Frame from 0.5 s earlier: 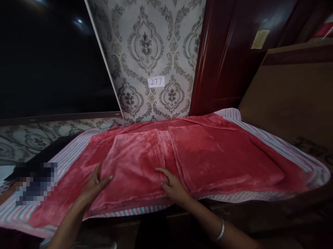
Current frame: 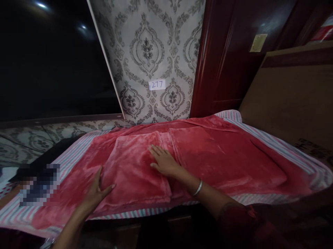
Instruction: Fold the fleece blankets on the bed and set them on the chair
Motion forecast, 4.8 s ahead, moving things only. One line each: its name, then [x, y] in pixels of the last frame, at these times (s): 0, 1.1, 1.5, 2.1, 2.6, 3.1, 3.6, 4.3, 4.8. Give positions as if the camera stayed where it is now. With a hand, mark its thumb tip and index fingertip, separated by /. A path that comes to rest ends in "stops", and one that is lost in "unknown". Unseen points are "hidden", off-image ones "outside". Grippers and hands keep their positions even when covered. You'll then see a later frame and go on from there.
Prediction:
left hand: [114, 181]/[102, 167] [136, 145]/[133, 140] [137, 144]/[133, 139] unknown
right hand: [154, 164]/[152, 150] [146, 142]/[150, 136] [165, 142]/[162, 134] [180, 171]/[178, 157] [176, 172]/[177, 155] [180, 171]/[176, 162] [177, 180]/[174, 164] [194, 158]/[193, 145] [192, 173]/[190, 159]

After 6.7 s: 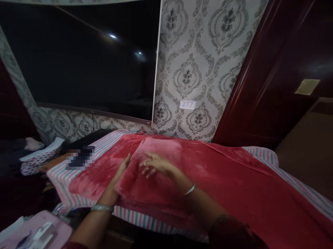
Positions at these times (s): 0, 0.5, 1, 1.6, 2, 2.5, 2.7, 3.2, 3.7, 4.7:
pink-red fleece blanket: [155, 174] [155, 176] [155, 174] [171, 171] [189, 182] [191, 182] [189, 182] [187, 178] [186, 177] [193, 144]
left hand: [135, 154]/[140, 156] [138, 162]/[143, 150] [134, 164]/[129, 155] [151, 162]/[142, 149] [167, 200]/[169, 193] [157, 162]/[155, 160] [153, 160]/[150, 160] [152, 162]/[152, 156] [146, 169]/[153, 159] unknown
right hand: [142, 164]/[141, 153] [179, 167]/[177, 163] [184, 174]/[184, 169] [201, 163]/[197, 150] [223, 190]/[217, 180] [230, 227]/[221, 204] [222, 230]/[212, 206] [219, 245]/[215, 218] [216, 239]/[220, 216] [264, 142]/[265, 127]

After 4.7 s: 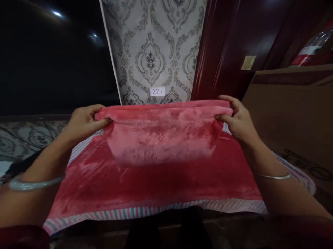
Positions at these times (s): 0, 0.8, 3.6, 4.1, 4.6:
pink-red fleece blanket: [163, 131] [162, 161] [159, 167] [159, 166] [159, 162]
right hand: [215, 117]/[215, 103] [199, 164]/[196, 154] unknown

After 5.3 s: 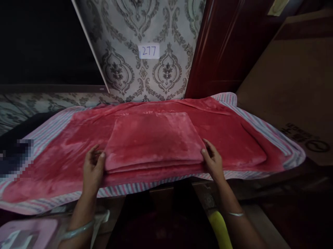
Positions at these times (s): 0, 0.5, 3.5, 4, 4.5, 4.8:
pink-red fleece blanket: [153, 140] [155, 140] [147, 141] [150, 141] stops
left hand: [105, 153]/[98, 145] [113, 167]/[106, 156] unknown
right hand: [201, 149]/[202, 140] [203, 158]/[203, 148] [209, 153]/[210, 156] [206, 155]/[207, 160] [187, 121]/[185, 114] [169, 110]/[170, 108]

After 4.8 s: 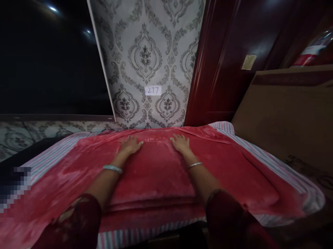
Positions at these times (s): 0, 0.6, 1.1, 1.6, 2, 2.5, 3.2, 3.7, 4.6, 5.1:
left hand: [141, 143]/[137, 139] [140, 147]/[136, 144] [139, 147]/[135, 144] [157, 162]/[155, 151] [157, 163]/[154, 152] [157, 199]/[162, 178] [155, 205]/[161, 184] [149, 203]/[160, 190] [141, 187]/[145, 170] [129, 184]/[128, 171]
right hand: [171, 139]/[173, 137] [175, 145]/[176, 145] [175, 145]/[176, 143] [161, 156]/[159, 148] [161, 157]/[160, 149] [169, 187]/[163, 174] [173, 192]/[168, 180] [178, 208]/[172, 190] [180, 179]/[175, 168] [181, 173]/[179, 163]

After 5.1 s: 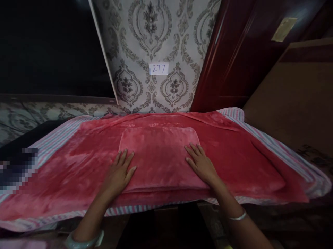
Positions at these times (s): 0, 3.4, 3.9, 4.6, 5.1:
right hand: [186, 157]/[184, 147] [199, 159]/[197, 148] [198, 155]/[196, 142] [202, 179]/[200, 158] [212, 180]/[199, 165]

